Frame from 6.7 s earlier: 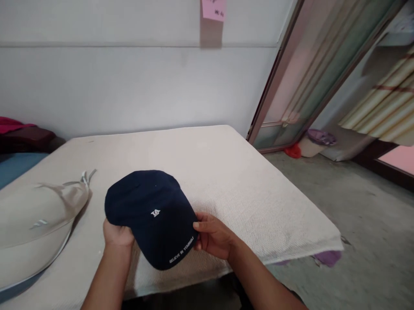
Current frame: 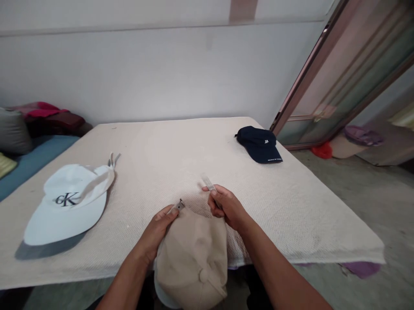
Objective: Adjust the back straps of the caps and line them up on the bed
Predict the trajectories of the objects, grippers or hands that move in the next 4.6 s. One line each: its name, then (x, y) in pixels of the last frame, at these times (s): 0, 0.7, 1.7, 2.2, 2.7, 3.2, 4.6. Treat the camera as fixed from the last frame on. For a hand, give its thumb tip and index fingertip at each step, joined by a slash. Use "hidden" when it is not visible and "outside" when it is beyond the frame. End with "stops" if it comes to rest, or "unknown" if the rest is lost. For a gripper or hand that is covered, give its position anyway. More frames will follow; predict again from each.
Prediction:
beige baseball cap: (192, 258) (191, 262) (191, 265) (191, 267) (192, 269) (193, 271) (193, 272)
left hand: (179, 211)/(183, 213) (181, 213)/(185, 212) (181, 215)/(186, 216) (182, 216)/(186, 216) (183, 217)/(185, 219) (184, 218)/(183, 225) (185, 220)/(187, 222)
right hand: (212, 191)/(204, 190) (204, 198)/(199, 204) (195, 210)/(198, 217) (195, 213)/(195, 221) (195, 219)/(198, 225) (199, 224)/(202, 227) (194, 218)/(196, 221)

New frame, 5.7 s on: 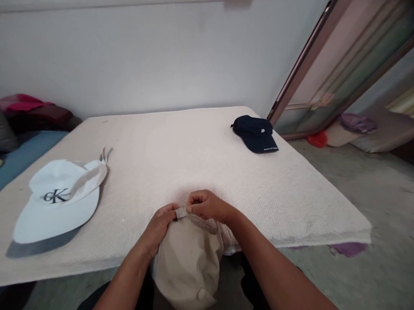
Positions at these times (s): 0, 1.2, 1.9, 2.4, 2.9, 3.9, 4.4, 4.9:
left hand: (180, 213)/(184, 213) (180, 207)/(186, 208) (180, 209)/(182, 209) (183, 214)/(180, 216) (185, 216)/(182, 215) (185, 221)/(182, 219) (189, 219)/(193, 214) (190, 221)/(193, 216)
right hand: (188, 210)/(191, 210) (192, 199)/(186, 203) (190, 207)/(196, 212) (188, 211)/(192, 216) (194, 215)/(196, 215) (193, 213)/(196, 213) (191, 217)/(186, 211) (187, 219)/(187, 214)

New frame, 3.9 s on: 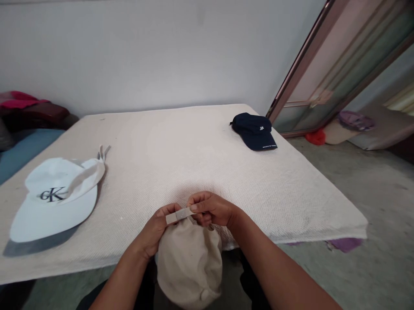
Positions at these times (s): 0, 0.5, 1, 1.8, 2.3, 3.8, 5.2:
beige baseball cap: (190, 262) (190, 263) (191, 263) (191, 264) (192, 261) (201, 217) (220, 121)
left hand: (183, 218)/(181, 216) (188, 216)/(191, 212) (188, 218)/(192, 214) (186, 216)/(190, 217) (182, 209)/(191, 212) (176, 198)/(183, 194) (179, 189)/(184, 187)
right hand: (192, 210)/(195, 210) (189, 215)/(184, 208) (185, 216)/(185, 212) (185, 213)/(186, 212) (190, 207)/(187, 207) (228, 168)/(227, 172) (237, 141)/(239, 142)

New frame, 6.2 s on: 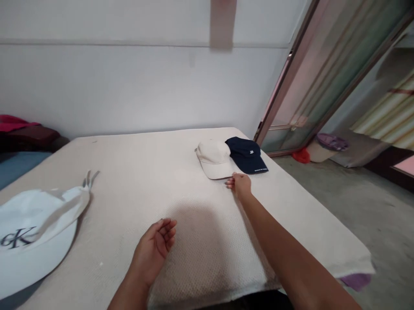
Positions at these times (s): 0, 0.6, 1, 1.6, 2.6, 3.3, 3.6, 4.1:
white CK baseball cap: (36, 237) (36, 237) (36, 237) (55, 217) (190, 212) (179, 258) (194, 276) (192, 280)
left hand: (165, 223)/(168, 221) (86, 252)/(76, 257) (32, 292)/(15, 300) (62, 246)/(53, 252) (186, 264)/(191, 268) unknown
right hand: (230, 172)/(234, 174) (212, 213)/(212, 211) unknown

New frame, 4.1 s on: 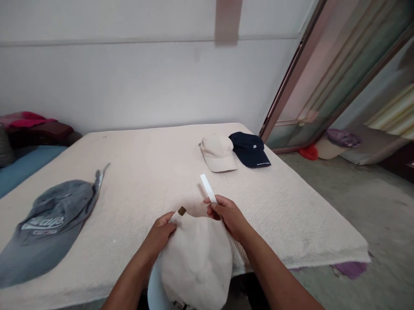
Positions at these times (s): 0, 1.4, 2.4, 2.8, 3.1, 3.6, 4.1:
white CK baseball cap: (194, 260) (194, 268) (195, 274) (195, 275) (196, 277) (197, 280) (197, 281)
left hand: (181, 227)/(187, 220) (179, 219)/(184, 220) (181, 222)/(182, 227) (184, 224)/(184, 229) (187, 226)/(185, 231) (190, 230)/(189, 232) (191, 229)/(193, 232)
right hand: (211, 204)/(206, 202) (205, 208)/(209, 214) (200, 224)/(201, 226) (202, 226)/(201, 228) (202, 228)/(200, 230) (202, 228)/(203, 232) (197, 225)/(196, 230)

